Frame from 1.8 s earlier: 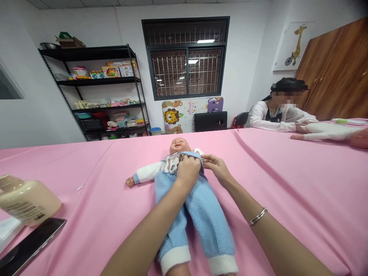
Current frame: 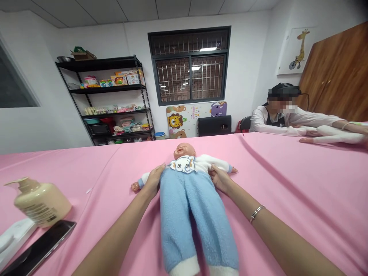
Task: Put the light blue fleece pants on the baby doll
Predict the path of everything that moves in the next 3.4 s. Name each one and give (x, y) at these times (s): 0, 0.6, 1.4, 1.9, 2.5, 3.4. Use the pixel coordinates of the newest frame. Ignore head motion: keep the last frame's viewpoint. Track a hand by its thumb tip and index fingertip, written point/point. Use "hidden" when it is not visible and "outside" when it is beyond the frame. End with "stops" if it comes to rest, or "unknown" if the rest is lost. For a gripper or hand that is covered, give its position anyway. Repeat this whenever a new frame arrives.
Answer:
left hand: (168, 166)/(171, 171) (173, 177)/(169, 181) (164, 169)/(167, 168) (177, 170)/(176, 164) (172, 163)/(174, 170) (168, 176)/(172, 177)
right hand: (210, 164)/(207, 170) (211, 173)/(217, 178) (208, 170)/(212, 177) (207, 172)/(211, 177) (210, 174)/(214, 179) (184, 263)/(189, 262)

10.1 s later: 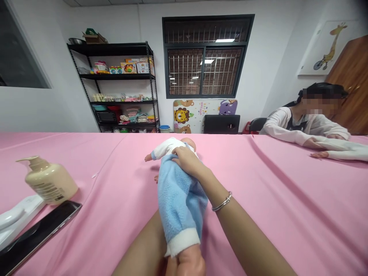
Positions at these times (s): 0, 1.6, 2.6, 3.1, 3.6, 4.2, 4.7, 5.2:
baby doll in white elephant top: (179, 169) (201, 168) (189, 167) stops
light blue fleece pants: (182, 198) (209, 203) (193, 194) (193, 193) (192, 192) (190, 188) (189, 185) (188, 190)
right hand: (174, 159)/(173, 156) (189, 147)/(198, 130) (198, 155)/(205, 153) (222, 158)/(235, 158) (218, 166)/(218, 162) (214, 168)/(213, 170) (169, 236)/(173, 233) (187, 187)/(187, 171)

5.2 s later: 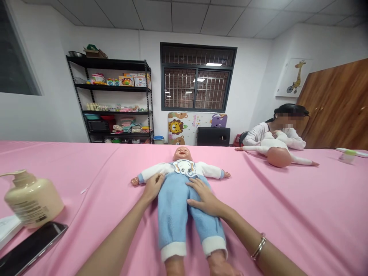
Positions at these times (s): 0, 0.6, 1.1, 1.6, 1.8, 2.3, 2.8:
baby doll in white elephant top: (185, 179) (185, 179) (186, 179) (186, 190) (192, 235) (192, 233) (197, 247)
light blue fleece pants: (186, 203) (186, 203) (189, 204) (192, 221) (203, 255) stops
left hand: (165, 175)/(166, 178) (171, 177)/(172, 170) (165, 177)/(164, 174) (173, 174)/(175, 186) (161, 165)/(164, 175) unknown
right hand: (187, 201)/(186, 184) (189, 200)/(187, 185) (201, 182)/(201, 178) (210, 175)/(206, 194) (216, 170)/(211, 178) (200, 184)/(196, 180) (209, 182)/(200, 168)

